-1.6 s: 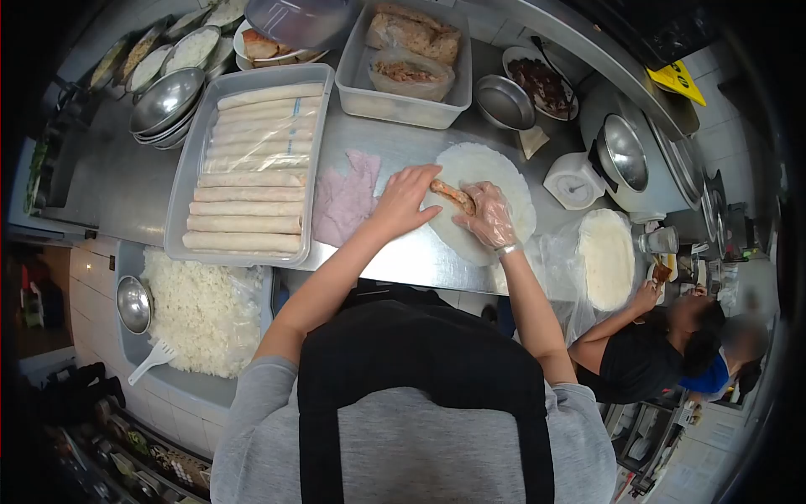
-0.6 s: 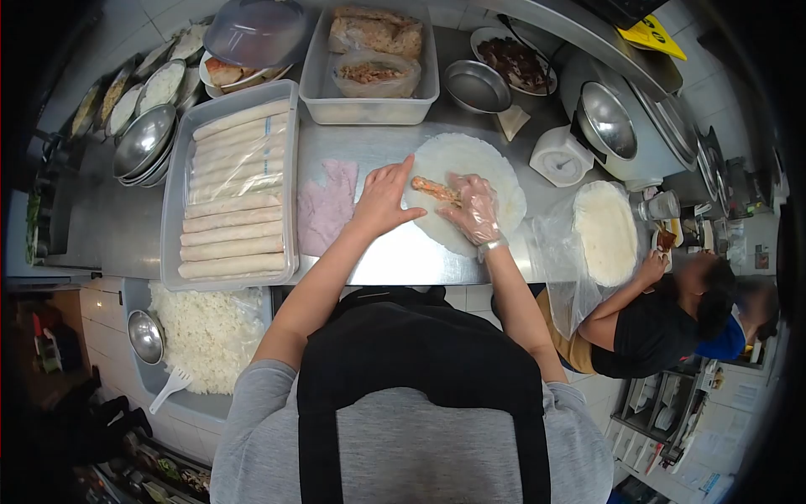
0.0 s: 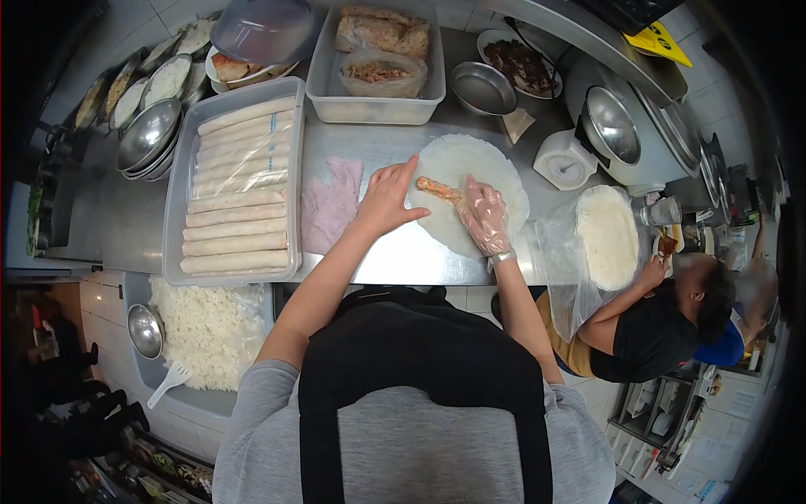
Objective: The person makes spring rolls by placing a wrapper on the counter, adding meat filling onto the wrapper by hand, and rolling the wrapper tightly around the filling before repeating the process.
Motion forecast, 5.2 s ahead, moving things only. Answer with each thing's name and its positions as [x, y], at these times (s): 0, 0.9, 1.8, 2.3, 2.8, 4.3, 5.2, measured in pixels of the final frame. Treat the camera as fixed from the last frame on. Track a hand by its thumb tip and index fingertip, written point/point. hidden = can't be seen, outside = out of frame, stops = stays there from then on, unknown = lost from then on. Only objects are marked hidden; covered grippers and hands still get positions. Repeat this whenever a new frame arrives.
log of orange-pink meat filling: [443, 192] [446, 193] [449, 194] [455, 196] [453, 196] [458, 196] [463, 199]
right hand: [462, 202]/[464, 179] [467, 205]/[467, 186] [473, 203]/[474, 187] [473, 211]/[478, 190] [483, 205]/[480, 190] [496, 212]/[494, 192] [501, 216]/[500, 196]

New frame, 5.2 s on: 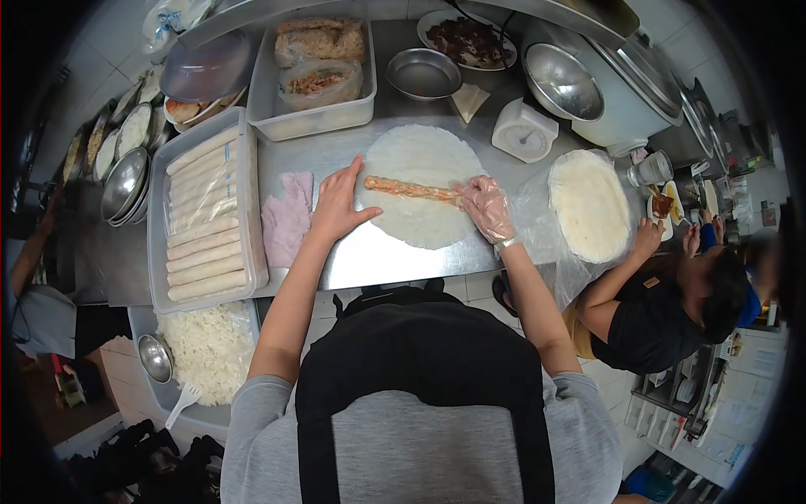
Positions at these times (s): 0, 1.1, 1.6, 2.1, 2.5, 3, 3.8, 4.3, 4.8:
right hand: [460, 201]/[456, 181] [469, 209]/[473, 181] [471, 212]/[476, 182] [402, 194]/[405, 181] [382, 187]/[385, 176] [375, 186]/[378, 177] [471, 201]/[467, 183] [475, 209]/[475, 187] [421, 192]/[428, 187]

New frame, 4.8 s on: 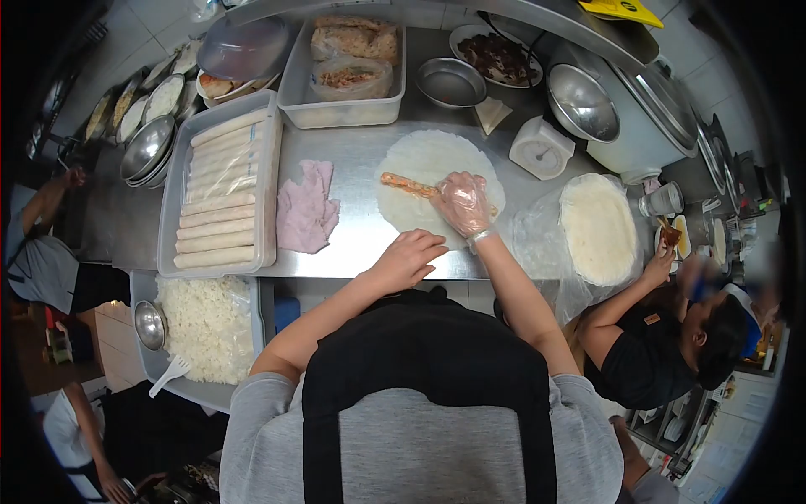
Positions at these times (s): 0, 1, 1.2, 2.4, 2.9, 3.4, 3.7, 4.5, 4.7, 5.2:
left hand: [433, 266]/[446, 246] [433, 239]/[431, 235] [440, 223]/[437, 219] [421, 183]/[424, 166] [410, 184]/[414, 167] [437, 197]/[441, 177] [462, 201]/[465, 183] [482, 206]/[481, 188] [460, 202]/[458, 184] [480, 210]/[478, 188]
right hand: [436, 195]/[443, 191] [485, 175]/[490, 164] [490, 212]/[494, 193] [447, 190]/[453, 175] [434, 189]/[441, 173] [468, 183]/[474, 181] [482, 162]/[485, 175] [477, 152]/[480, 157] [468, 147]/[471, 151] [457, 149]/[461, 153]

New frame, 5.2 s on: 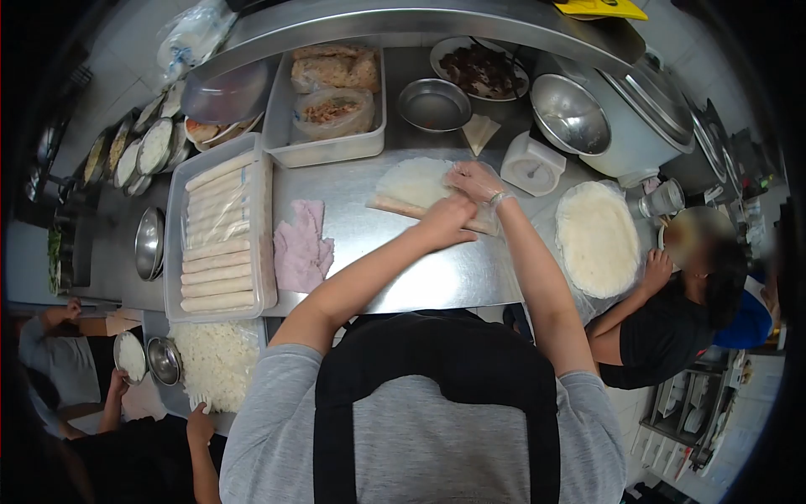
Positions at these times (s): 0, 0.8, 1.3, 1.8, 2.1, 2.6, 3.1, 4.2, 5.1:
round white spring roll wrapper: [431, 208] [431, 210] [433, 211] [435, 214] [433, 214] [433, 208] [432, 203] [436, 184] [424, 216]
left hand: [473, 236]/[470, 214] [392, 217]/[392, 200] [407, 222]/[408, 202] [413, 224]/[411, 204] [422, 227]/[421, 206] [384, 203]/[387, 195] [417, 216]/[431, 198] [418, 185]/[433, 173] [418, 240]/[431, 210]
right hand: [446, 175]/[451, 178] [434, 168]/[436, 171] [435, 172]/[438, 174] [473, 232]/[482, 218] [445, 228]/[455, 213] [483, 216]/[487, 215] [461, 218]/[459, 209] [456, 193]/[452, 182] [446, 223]/[443, 210]

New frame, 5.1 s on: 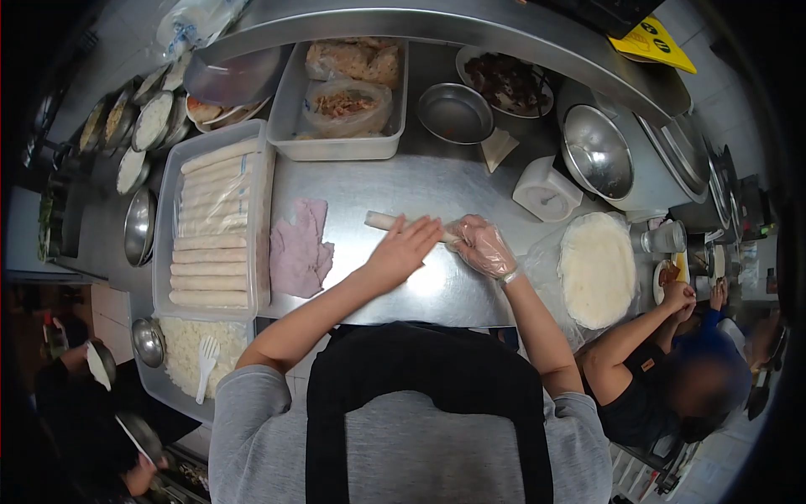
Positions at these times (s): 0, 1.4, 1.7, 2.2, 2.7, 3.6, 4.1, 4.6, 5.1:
left hand: [422, 255]/[440, 227] [430, 276]/[431, 235] stops
right hand: [454, 241]/[452, 228] [435, 212]/[443, 194] [425, 209]/[435, 191] [463, 159]/[476, 149] [461, 110]/[476, 108] [465, 232]/[480, 218] [463, 215]/[475, 212] [463, 215]/[479, 203] [436, 215]/[457, 199]

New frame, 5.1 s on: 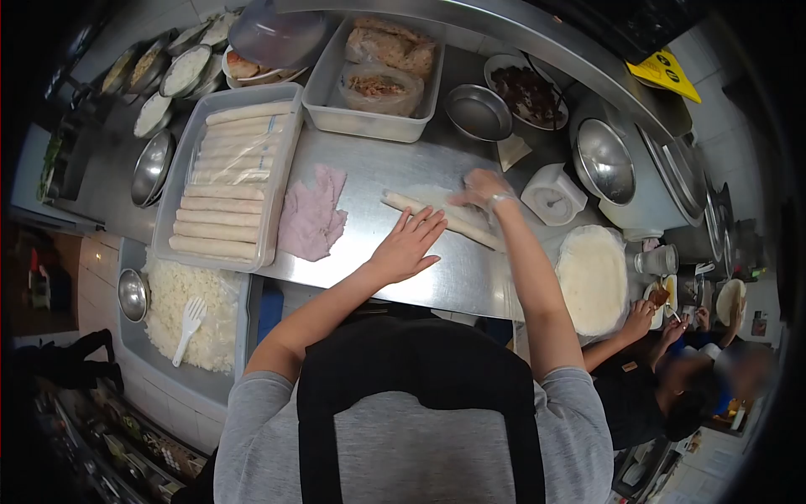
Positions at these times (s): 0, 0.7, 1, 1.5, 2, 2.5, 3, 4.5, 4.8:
round white spring roll wrapper: hidden [441, 218] [445, 220] [446, 219] [453, 208] [451, 198] [455, 189] [458, 192] [477, 147]
right hand: [450, 201]/[470, 191] [442, 181]/[461, 173] [484, 223]/[502, 225] [497, 221]/[511, 217] [472, 216]/[475, 211] [467, 207]/[469, 199] [469, 197]/[471, 188] [535, 219]/[538, 207] [510, 202]/[519, 173]

